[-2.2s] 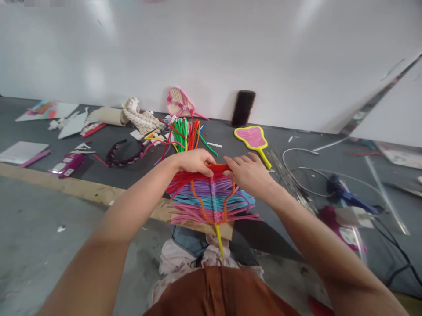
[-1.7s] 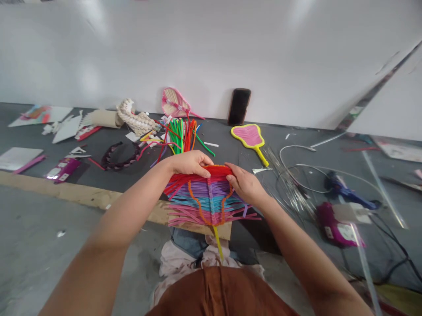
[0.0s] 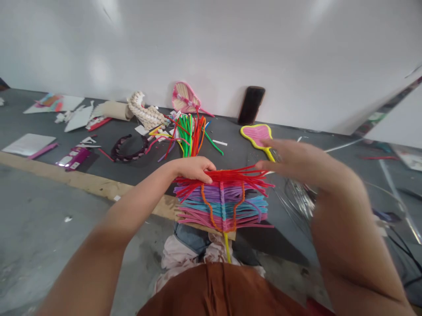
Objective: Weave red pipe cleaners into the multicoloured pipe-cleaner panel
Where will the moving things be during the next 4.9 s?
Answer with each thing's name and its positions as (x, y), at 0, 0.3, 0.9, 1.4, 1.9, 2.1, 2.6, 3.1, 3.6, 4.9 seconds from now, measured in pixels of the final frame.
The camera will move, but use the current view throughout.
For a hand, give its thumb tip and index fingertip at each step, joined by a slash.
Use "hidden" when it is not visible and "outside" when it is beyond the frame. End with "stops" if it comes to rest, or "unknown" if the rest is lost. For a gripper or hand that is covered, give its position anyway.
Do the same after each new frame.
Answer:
multicoloured pipe-cleaner panel: (222, 200) (226, 202) (232, 193) (244, 145) (225, 203) (224, 204) (224, 202) (225, 203) (222, 201) (221, 175)
left hand: (211, 184)/(213, 184) (214, 185)/(218, 185) (217, 179)/(212, 180) (205, 185)/(228, 181) (203, 225)/(213, 219) (201, 226)/(211, 221) (208, 237)/(212, 223) (213, 236)/(217, 236) (212, 233)/(217, 231) (218, 195)/(219, 193)
right hand: (252, 164)/(255, 144) (223, 185)/(230, 185) (245, 174)/(246, 178) (276, 182)/(263, 178) (242, 227)/(234, 224) (239, 227)/(232, 225) (234, 240)/(229, 230) (233, 242)/(221, 234) (234, 232)/(229, 225) (236, 197)/(228, 194)

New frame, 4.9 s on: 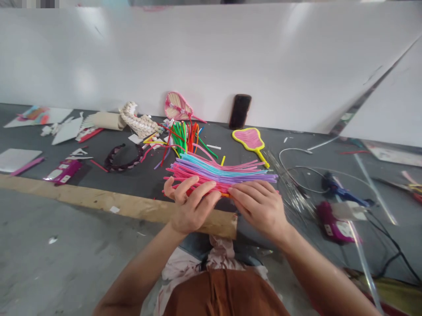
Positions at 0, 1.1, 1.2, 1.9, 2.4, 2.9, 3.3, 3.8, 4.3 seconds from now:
multicoloured pipe-cleaner panel: (219, 176) (221, 197) (221, 198) (230, 198) (221, 193) (223, 193) (223, 193) (224, 200) (225, 203)
left hand: (217, 196)/(218, 194) (209, 216)/(216, 206) (208, 216)/(215, 206) (198, 164)/(204, 157) (219, 179)/(219, 170) (219, 180)/(221, 174) (219, 179)/(221, 172) (216, 176)/(218, 181) (226, 203)/(221, 180)
right hand: (234, 196)/(227, 193) (224, 228)/(220, 211) (229, 223)/(222, 208) (249, 164)/(238, 160) (240, 179)/(233, 175) (242, 178)/(234, 174) (235, 180)/(224, 175) (227, 181)/(227, 183) (229, 184)/(226, 178)

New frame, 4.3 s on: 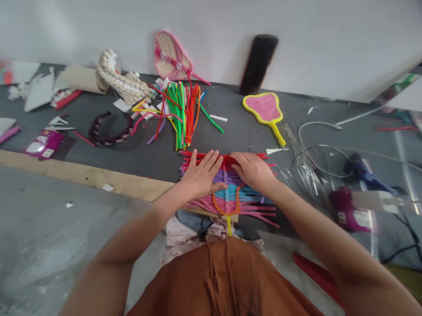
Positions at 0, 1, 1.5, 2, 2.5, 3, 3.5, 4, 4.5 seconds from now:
red pipe cleaner: hidden hidden (181, 115) (254, 120) (268, 169) (278, 170) (284, 176) (270, 173) (266, 173)
left hand: (227, 185)/(223, 158) (192, 132)/(188, 127) (181, 124)/(178, 130) (220, 129)/(219, 130) (222, 164)/(220, 165) (222, 163)/(220, 167) (222, 162)/(220, 167) (218, 162)/(218, 168) (214, 162)/(216, 166)
right hand: (233, 164)/(229, 157) (236, 163)/(231, 151) (266, 179)/(258, 171) (271, 158)/(253, 148) (244, 163)/(239, 164) (249, 164)/(247, 166) (240, 165)/(239, 167) (240, 163)/(235, 166) (235, 164)/(232, 165)

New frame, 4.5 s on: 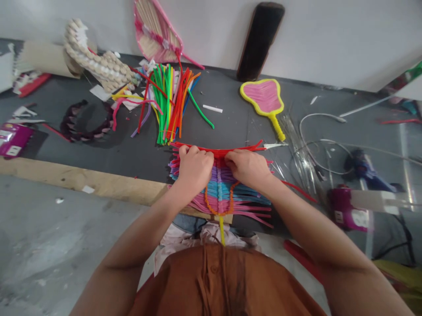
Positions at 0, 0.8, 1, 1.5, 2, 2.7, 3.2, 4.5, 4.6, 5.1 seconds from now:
red pipe cleaner: (264, 172) (261, 173) (260, 172) (213, 157) (217, 157) stops
left hand: (207, 161)/(209, 165) (208, 159)/(208, 160) (204, 158)/(207, 158) (155, 153)/(162, 155) (174, 152)/(171, 152) (173, 159)/(173, 159) (187, 158)/(193, 155) (210, 158)/(211, 159) (208, 158)/(212, 159) (210, 157)/(206, 158)
right hand: (231, 162)/(227, 162) (225, 167)/(219, 166) (221, 184)/(213, 178) (224, 184)/(211, 177) (249, 171)/(246, 166) (248, 156)/(246, 153) (243, 156)/(237, 156) (230, 155)/(229, 155) stops

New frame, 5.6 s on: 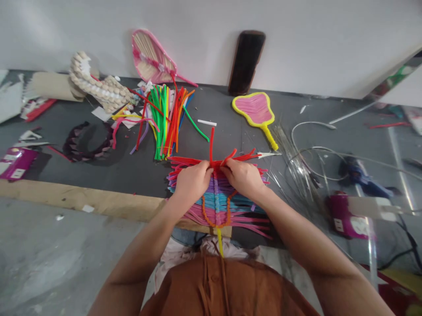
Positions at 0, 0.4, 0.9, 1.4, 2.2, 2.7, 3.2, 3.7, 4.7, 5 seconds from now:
left hand: (209, 169)/(207, 170) (208, 170)/(207, 176) (210, 168)/(206, 171) (209, 168)/(205, 170) (210, 166)/(206, 167) (210, 166)/(209, 169) (212, 159)/(210, 172) (200, 163)/(205, 161) (210, 168)/(216, 171) (209, 170)/(214, 172)
right hand: (223, 167)/(225, 169) (226, 165)/(226, 165) (224, 166)/(224, 168) (224, 165)/(225, 168) (220, 164)/(217, 166) (217, 163)/(217, 166) (216, 162)/(216, 162) (224, 164)/(223, 161) stops

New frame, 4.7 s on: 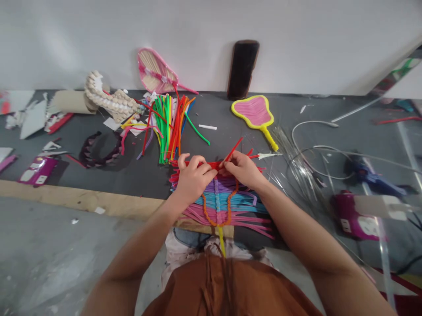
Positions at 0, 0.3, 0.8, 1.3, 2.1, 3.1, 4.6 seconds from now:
left hand: (211, 170)/(217, 173) (210, 172)/(215, 173) (210, 172)/(216, 176) (210, 172)/(213, 173) (201, 165)/(200, 171) (219, 193)/(219, 172) (218, 193)/(216, 173)
right hand: (224, 165)/(225, 163) (223, 166)/(224, 164) (225, 165)/(215, 165) (225, 172)/(220, 175) (226, 170)/(223, 172) (222, 182)/(220, 172) (223, 166)/(223, 170)

